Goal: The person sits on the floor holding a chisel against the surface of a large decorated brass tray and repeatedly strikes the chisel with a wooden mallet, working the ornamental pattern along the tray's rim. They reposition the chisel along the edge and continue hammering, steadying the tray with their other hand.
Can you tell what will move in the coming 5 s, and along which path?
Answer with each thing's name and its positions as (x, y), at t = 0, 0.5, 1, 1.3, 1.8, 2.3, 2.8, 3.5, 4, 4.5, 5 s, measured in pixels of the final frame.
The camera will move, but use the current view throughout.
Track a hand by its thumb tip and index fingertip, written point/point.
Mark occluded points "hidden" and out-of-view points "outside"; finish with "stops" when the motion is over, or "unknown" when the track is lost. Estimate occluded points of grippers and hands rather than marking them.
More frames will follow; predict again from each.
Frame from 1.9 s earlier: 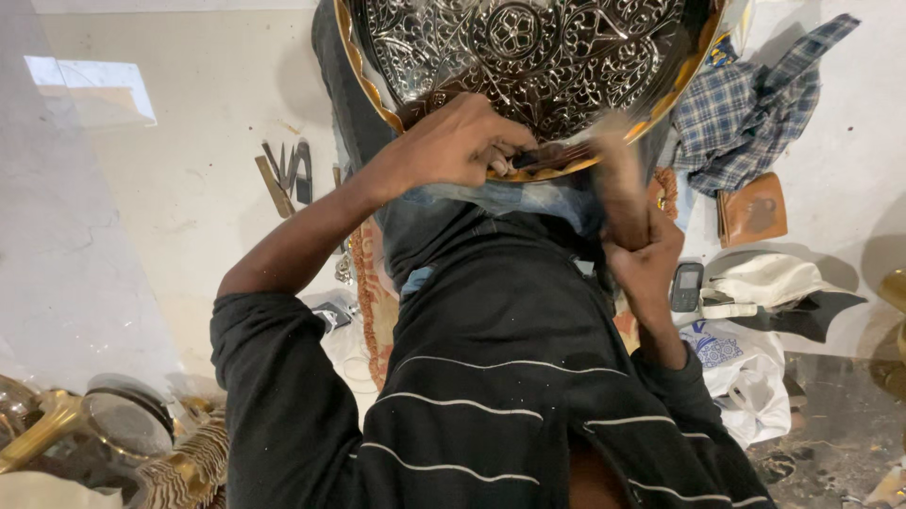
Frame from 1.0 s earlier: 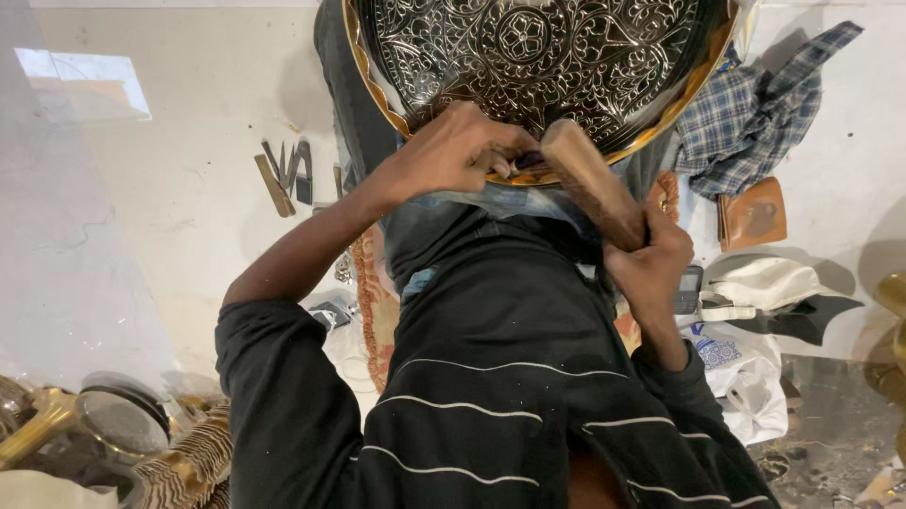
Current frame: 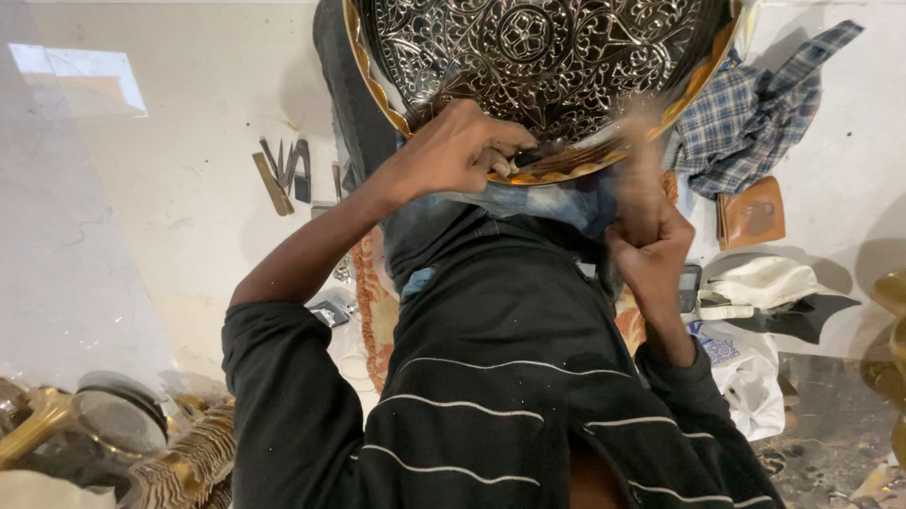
small dark metal chisel: (532, 154) (560, 150) (588, 172) (591, 188) (595, 198) (593, 202) (588, 203) (571, 187) (570, 188) (564, 177) (552, 166)
wooden stick mallet: (638, 177) (674, 155) (685, 174) (659, 216) (693, 255) (667, 241) (704, 268) (630, 234) (674, 245) (639, 234) (616, 213)
left hand: (477, 158)/(527, 137) (551, 162)/(581, 136) (566, 170)/(592, 162) (549, 175)/(580, 180) (571, 196)/(598, 195) (566, 197)/(598, 200) (560, 192)/(597, 197) (536, 175)/(589, 186) (523, 169)/(573, 179) (519, 159)/(569, 166) (519, 151)/(557, 156)
right hand: (612, 228)/(630, 212) (610, 217)/(631, 222) (627, 238)/(658, 214) (666, 282)/(705, 238) (655, 299)/(703, 266) (648, 298)/(682, 266) (642, 289)/(691, 264) (625, 288)/(663, 256) (624, 289)/(681, 246) (636, 280)/(668, 240) (630, 271)/(673, 224)

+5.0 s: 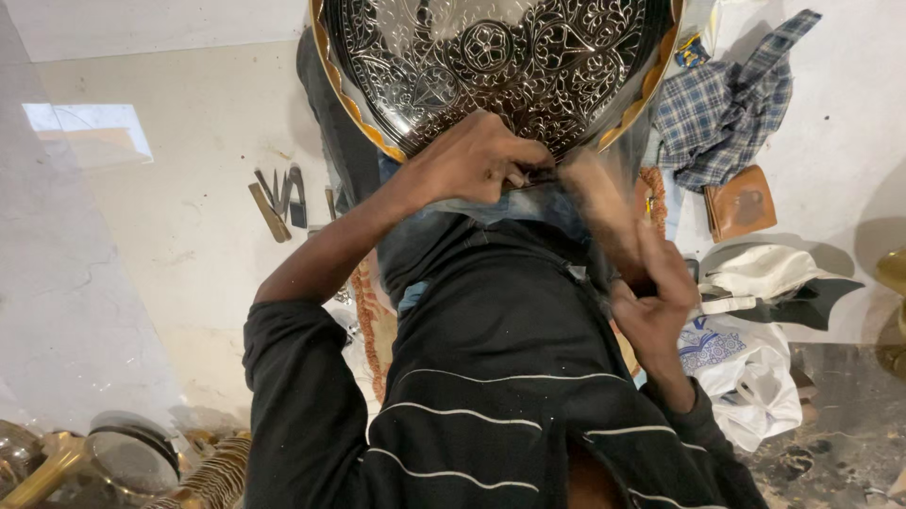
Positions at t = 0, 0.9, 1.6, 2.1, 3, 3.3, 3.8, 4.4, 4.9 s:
large engraved brass tray: (495, 68) (495, 68) (495, 68) (495, 68) (495, 68) (495, 68) (495, 68) (495, 68) (516, 67)
small dark metal chisel: (539, 174) (534, 172) (542, 181) (537, 170) (529, 161) (534, 156) (534, 155) (538, 161) (465, 150)
wooden stick mallet: (607, 215) (607, 196) (633, 209) (637, 201) (606, 174) (643, 168) (640, 165) (674, 147) (742, 65)
left hand: (506, 162)/(543, 164) (514, 175)/(545, 161) (499, 173)/(552, 171) (506, 168)/(540, 158) (499, 167)/(528, 148) (497, 160)/(535, 146) (496, 171)/(531, 151) (493, 171)/(531, 148) (474, 177)/(474, 152)
right hand: (627, 272)/(664, 221) (611, 250)/(651, 205) (632, 262)/(664, 215) (632, 263)/(652, 213) (638, 239)/(646, 176) (634, 233)/(649, 184) (649, 239)/(653, 179) (637, 238)/(653, 167) (663, 112)/(709, 100)

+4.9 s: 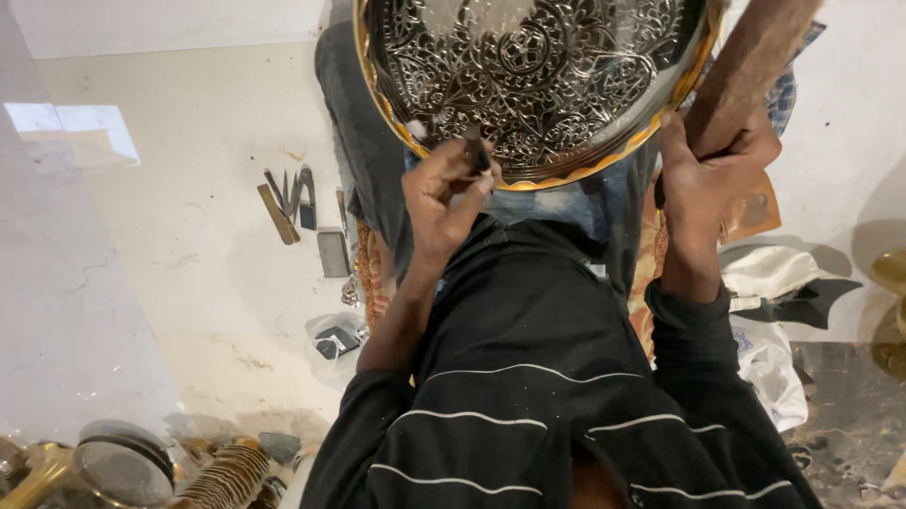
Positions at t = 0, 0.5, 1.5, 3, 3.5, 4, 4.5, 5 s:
small dark metal chisel: (477, 153) (538, 136) (573, 202) (569, 210) (563, 214) (556, 210) (549, 208) (541, 192)
wooden stick mallet: (745, 73) (753, 80) (637, 220) (630, 246) (639, 255) (642, 252) (612, 242) (643, 235)
left hand: (485, 179)/(486, 154) (518, 157)/(537, 125) (536, 190)/(574, 185) (535, 202)/(551, 200) (530, 200)/(560, 201) (523, 202)/(564, 200) (508, 187)/(552, 196) (506, 180)/(550, 183)
right hand: (668, 119)/(712, 107) (641, 159)/(688, 131) (619, 271)/(639, 259) (623, 272)/(642, 260) (627, 266)/(646, 261) (619, 257)/(642, 243) (618, 264)/(633, 249) (616, 252)/(635, 229)

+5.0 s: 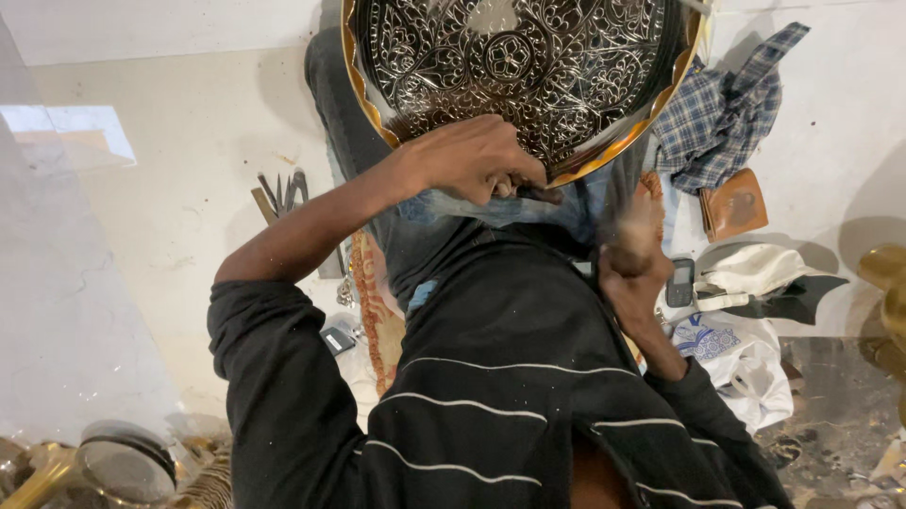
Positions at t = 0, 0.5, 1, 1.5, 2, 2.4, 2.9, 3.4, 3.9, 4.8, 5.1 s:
small dark metal chisel: (534, 192) (528, 182) (528, 172) (523, 166) (520, 163) (519, 163) (521, 159) (519, 159) (555, 152) (546, 185) (545, 198)
wooden stick mallet: (636, 233) (623, 213) (590, 199) (652, 180) (617, 187) (647, 175) (591, 182) (584, 183) (735, 82) (653, 170) (646, 215)
left hand: (499, 180)/(542, 183) (482, 175)/(533, 170) (489, 175)/(520, 164) (489, 172)/(525, 155) (494, 175)/(520, 156) (484, 171)/(519, 150) (487, 173)/(519, 153) (486, 170)/(513, 149) (523, 170)/(550, 139) (505, 179)/(543, 172) (514, 185)/(548, 191)
right hand: (609, 250)/(628, 227) (601, 251)/(617, 241) (597, 245)/(606, 219) (602, 233)/(615, 224) (602, 239)/(607, 221) (600, 239)/(610, 220) (593, 238)/(605, 220) (594, 229)/(604, 219) (633, 137)/(656, 121) (615, 211)/(634, 202) (611, 250)/(641, 259)

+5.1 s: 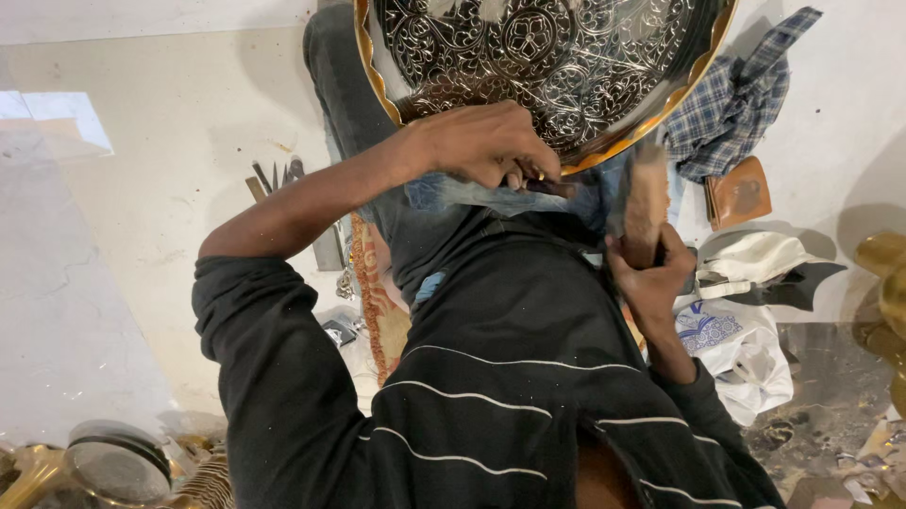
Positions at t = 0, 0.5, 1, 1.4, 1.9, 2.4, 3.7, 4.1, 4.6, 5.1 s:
small dark metal chisel: (548, 187) (547, 200) (541, 198) (540, 199) (539, 194) (538, 189) (535, 162) (538, 154) stops
wooden stick mallet: (646, 204) (642, 244) (605, 228) (612, 225) (599, 230) (639, 237) (652, 193) (630, 188) (648, 182) (606, 183)
left hand: (516, 174)/(551, 179) (513, 193)/(555, 191) (508, 186)/(548, 192) (503, 189)/(544, 188) (506, 183)/(548, 183) (504, 184)/(546, 180) (489, 160)/(529, 148) (494, 155)/(532, 141) (496, 153)/(511, 142) (498, 150)/(515, 141)
right hand: (611, 239)/(641, 247) (618, 239)/(633, 233) (611, 249)/(625, 245) (615, 246)/(633, 239) (613, 245)/(630, 241) (618, 233)/(633, 227) (612, 231)/(619, 228) (613, 235)/(618, 221) stops

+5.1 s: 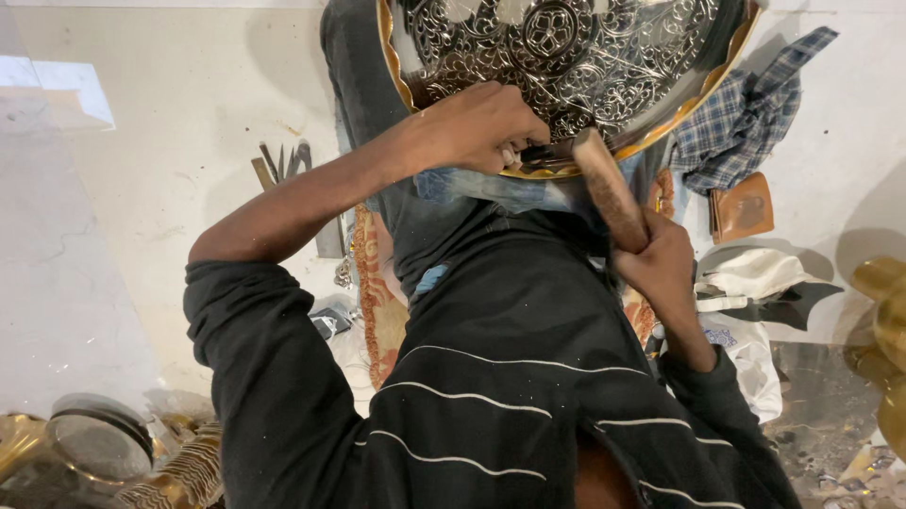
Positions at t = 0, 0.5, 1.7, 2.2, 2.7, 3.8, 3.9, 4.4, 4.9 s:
small dark metal chisel: (542, 151) (543, 141) (537, 143) (566, 130) (569, 169) (570, 210) (569, 210) (566, 212) (560, 208)
wooden stick mallet: (610, 191) (695, 180) (625, 184) (793, 78) (731, 115) (624, 250) (663, 274) (637, 255) (612, 252)
left hand: (507, 150)/(523, 142) (500, 148)/(542, 129) (496, 151)/(540, 129) (534, 154)/(559, 125) (528, 169)/(573, 157) (536, 196)/(567, 198) (543, 194)/(573, 202) (532, 197)/(571, 203) (531, 190)/(563, 199)
right hand: (613, 246)/(621, 227) (621, 225)/(634, 222) (612, 237)/(620, 227) (670, 110)/(736, 108) (629, 173)/(643, 172) (619, 275)/(641, 256) (618, 265)/(637, 249) (623, 267)/(638, 264) (615, 264)/(633, 260)

